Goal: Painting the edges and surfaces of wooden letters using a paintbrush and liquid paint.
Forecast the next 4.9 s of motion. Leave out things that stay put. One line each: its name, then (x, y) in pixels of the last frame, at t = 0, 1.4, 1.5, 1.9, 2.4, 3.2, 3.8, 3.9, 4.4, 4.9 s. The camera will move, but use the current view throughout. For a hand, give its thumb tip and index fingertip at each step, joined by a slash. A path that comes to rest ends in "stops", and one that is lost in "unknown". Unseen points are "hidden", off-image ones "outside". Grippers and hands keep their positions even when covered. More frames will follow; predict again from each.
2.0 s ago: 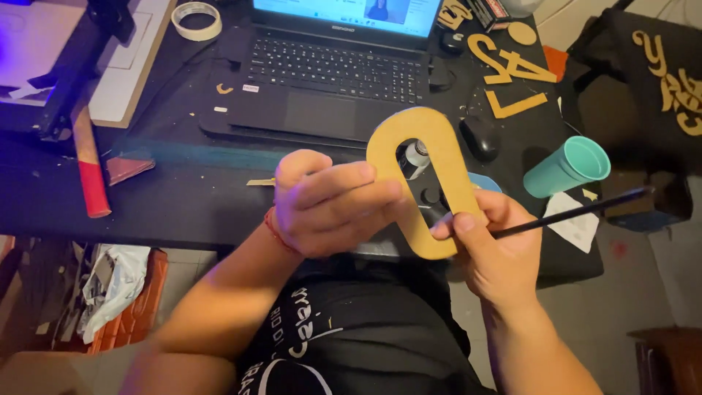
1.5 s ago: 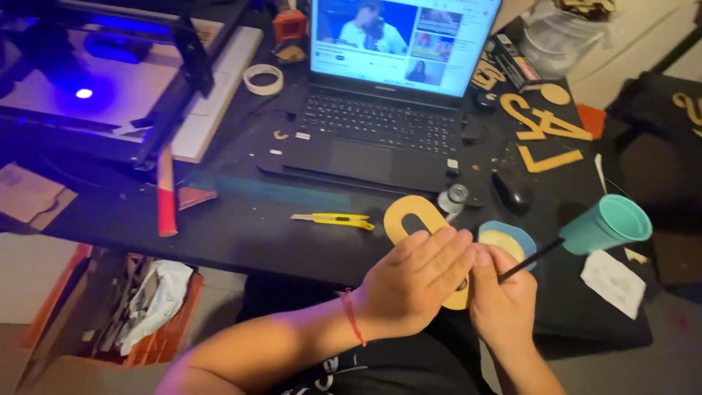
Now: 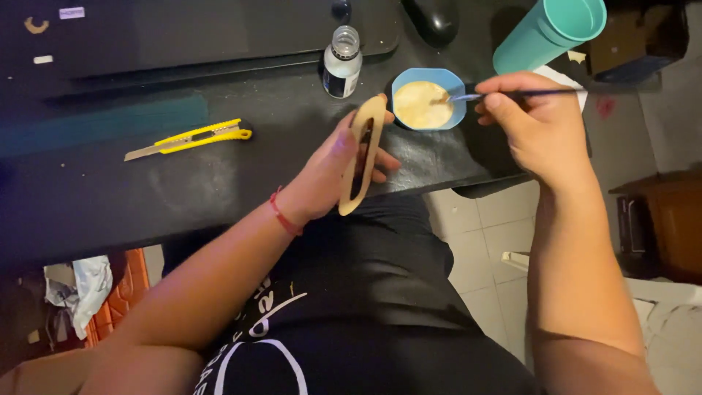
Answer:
wooden letter O: (362, 155) (359, 149) (359, 150) (346, 156) (332, 172) (306, 184) (290, 183) (292, 191) (283, 197) (276, 194)
black-handled paintbrush: (511, 94) (529, 79) (531, 76) (528, 92) (490, 180) (449, 281) (443, 210) (435, 205) (437, 301) (429, 309)
left hand: (347, 128)/(383, 106) (328, 124)/(386, 115) (328, 121)/(378, 111) (312, 109)/(367, 97) (286, 115)/(363, 100) (235, 127)/(337, 94) (221, 121)/(310, 83) (224, 126)/(317, 92) (213, 140)/(316, 106) (221, 131)/(303, 106)
right hand: (487, 93)/(481, 86) (485, 85)/(496, 88) (486, 84)/(498, 87) (506, 84)/(514, 94) (450, 173)/(454, 155) (406, 250)/(405, 237) (399, 210)/(408, 195) (390, 201)/(404, 185) (364, 284)/(371, 264) (366, 287)/(369, 272)

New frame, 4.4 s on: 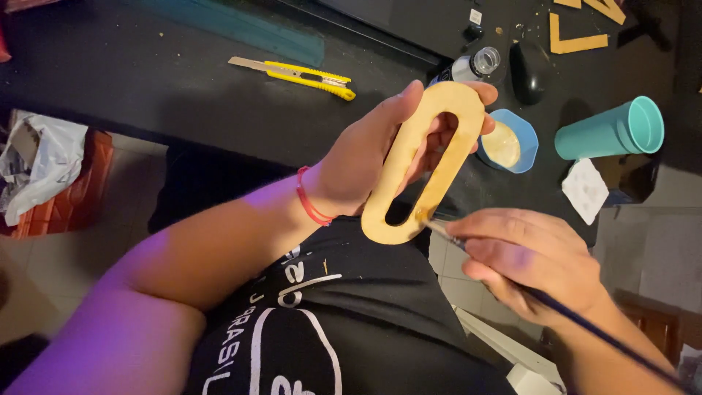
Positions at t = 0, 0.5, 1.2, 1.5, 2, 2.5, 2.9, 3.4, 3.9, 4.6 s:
wooden letter O: (423, 163) (422, 158) (427, 169) (417, 166) (413, 171) (410, 171) (412, 166) (410, 161) (404, 165) (397, 149)
black-handled paintbrush: (548, 302) (531, 308) (566, 285) (564, 288) (544, 302) (598, 261) (588, 251) (544, 267) (480, 311) (488, 307)
left hand: (416, 85)/(490, 100) (425, 80)/(490, 95) (418, 78)/(499, 88) (406, 70)/(495, 92) (409, 77)/(497, 102) (396, 77)/(505, 102) (395, 76)/(508, 95) (392, 72)/(503, 87) (391, 73)/(494, 93) (386, 52)/(476, 71)
right hand: (471, 268)/(475, 253) (462, 272)/(468, 260) (518, 256)/(521, 237) (511, 273)/(502, 259) (503, 259)/(498, 243) (625, 267)/(597, 237) (630, 259)/(582, 240) (531, 250)/(546, 245) (461, 300)/(459, 288) (455, 289)/(460, 276)

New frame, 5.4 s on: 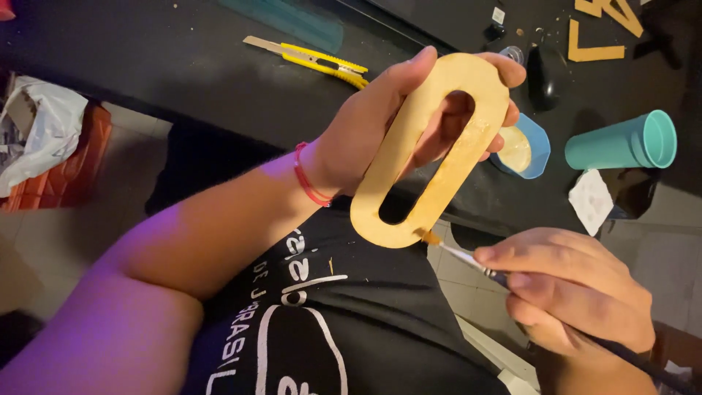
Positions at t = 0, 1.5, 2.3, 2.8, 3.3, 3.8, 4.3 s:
wooden letter O: (430, 151) (413, 209) (417, 205) (417, 206) (414, 203) (418, 201) (423, 195)
black-handled paintbrush: (562, 318) (620, 240) (630, 246) (641, 233) (653, 255) (641, 246) (555, 313)
left hand: (434, 49)/(519, 77) (432, 121)/(492, 126) (438, 123)/(486, 142) (443, 123)/(492, 144) (434, 111)/(490, 149) (430, 108)/(483, 138) (428, 101)/(478, 121)
right hand: (508, 293)/(517, 280) (571, 222)/(584, 235) (591, 248)/(604, 239) (604, 213)/(613, 228) (605, 258)/(612, 242) (595, 228)/(616, 237) (517, 271)/(530, 272)

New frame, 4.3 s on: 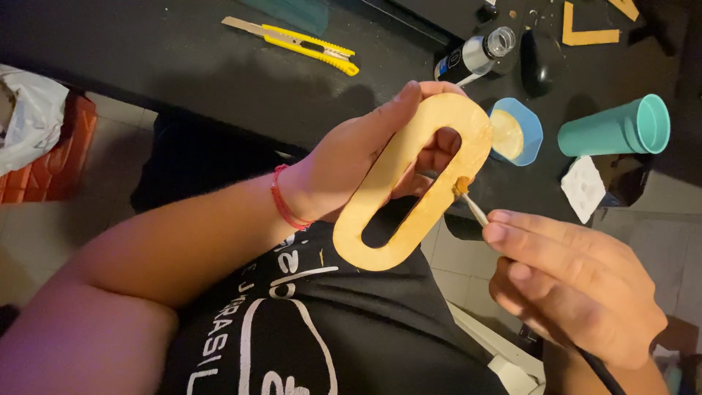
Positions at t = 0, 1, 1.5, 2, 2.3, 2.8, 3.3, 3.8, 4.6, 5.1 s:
wooden letter O: (412, 183) (413, 203) (402, 199) (405, 206) (405, 212) (404, 193) (408, 206) (408, 214) (403, 213) (402, 206)
black-handled paintbrush: (546, 302) (576, 282) (621, 235) (596, 248) (580, 269) (611, 288) (609, 228) (626, 225) (631, 191) (608, 233)
left hand: (416, 83)/(469, 105) (426, 108)/(489, 132) (417, 111)/(485, 127) (427, 115)/(481, 162) (432, 142)/(480, 178) (434, 115)/(468, 167) (436, 125)/(482, 183) (435, 134)/(483, 192) (431, 127)/(478, 192) (426, 118)/(474, 183)
right hand: (508, 259)/(521, 260) (574, 282)/(530, 253) (636, 237)/(556, 186) (541, 224)/(561, 208) (538, 222)/(571, 249) (546, 264)/(558, 248) (562, 197)/(557, 178) (576, 211)/(607, 206) (632, 200)/(643, 177) (589, 240)/(612, 223)

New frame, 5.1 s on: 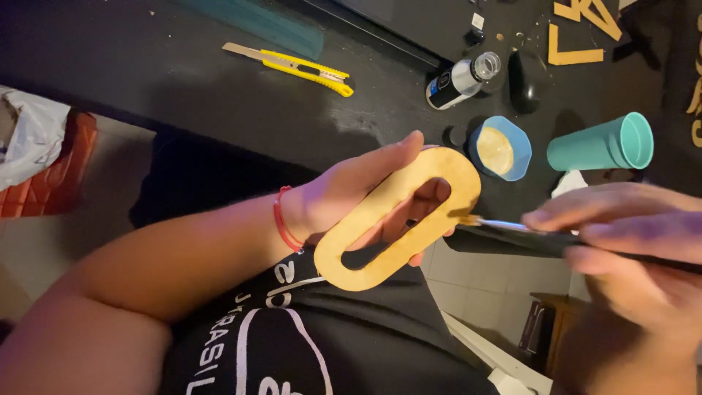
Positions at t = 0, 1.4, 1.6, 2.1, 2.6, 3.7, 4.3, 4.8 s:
wooden letter O: (397, 219) (399, 231) (398, 229) (394, 229) (396, 232) (378, 170) (440, 193) (450, 195)
black-handled paintbrush: (592, 244) (606, 218) (607, 201) (624, 178) (615, 183) (673, 174) (594, 176) (585, 179)
left hand: (418, 136)/(465, 197) (425, 145)/(478, 204) (421, 139)/(474, 203) (415, 140)/(465, 206) (420, 150)/(469, 210) (365, 106)/(418, 131) (452, 135)/(476, 136) (465, 141)/(480, 139)
right hand: (575, 251)/(596, 235) (633, 211)/(631, 192) (605, 195)/(585, 187) (660, 196)/(650, 176) (637, 195)/(632, 195) (694, 165)/(677, 171) (568, 161)/(562, 166) (552, 163)/(546, 174)

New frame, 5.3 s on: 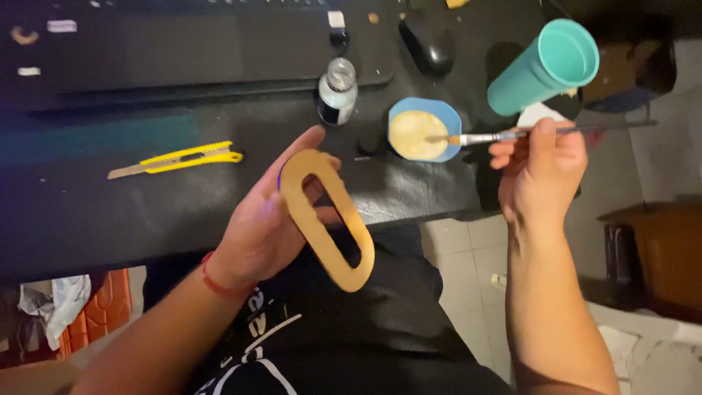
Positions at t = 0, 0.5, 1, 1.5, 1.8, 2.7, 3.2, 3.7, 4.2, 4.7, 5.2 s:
wooden letter O: (327, 221) (303, 203) (287, 196) (285, 197) (285, 198) (286, 192) (292, 185) (293, 191) (299, 200) outside outside
black-handled paintbrush: (546, 132) (534, 131) (507, 124) (512, 118) (525, 121) (435, 203) (430, 237) (389, 363) (403, 391) outside hidden
left hand: (287, 198)/(319, 134) (285, 237)/(276, 161) (275, 234)/(246, 160) (272, 237)/(244, 161) (273, 238)/(242, 161) (286, 242)/(254, 170) (313, 254)/(237, 198) (312, 260)/(222, 213) (310, 274)/(220, 231) (356, 239)/(363, 187) (393, 183)/(401, 111)
right hand: (547, 116)/(537, 126) (497, 123)/(495, 129) (480, 123)/(488, 122) (482, 119)/(490, 119) (481, 121)/(492, 127) (428, 210)/(440, 195) (405, 231)/(426, 224) (362, 328)/(375, 334) (372, 348)/(391, 358) outside (209, 352)/(176, 330)

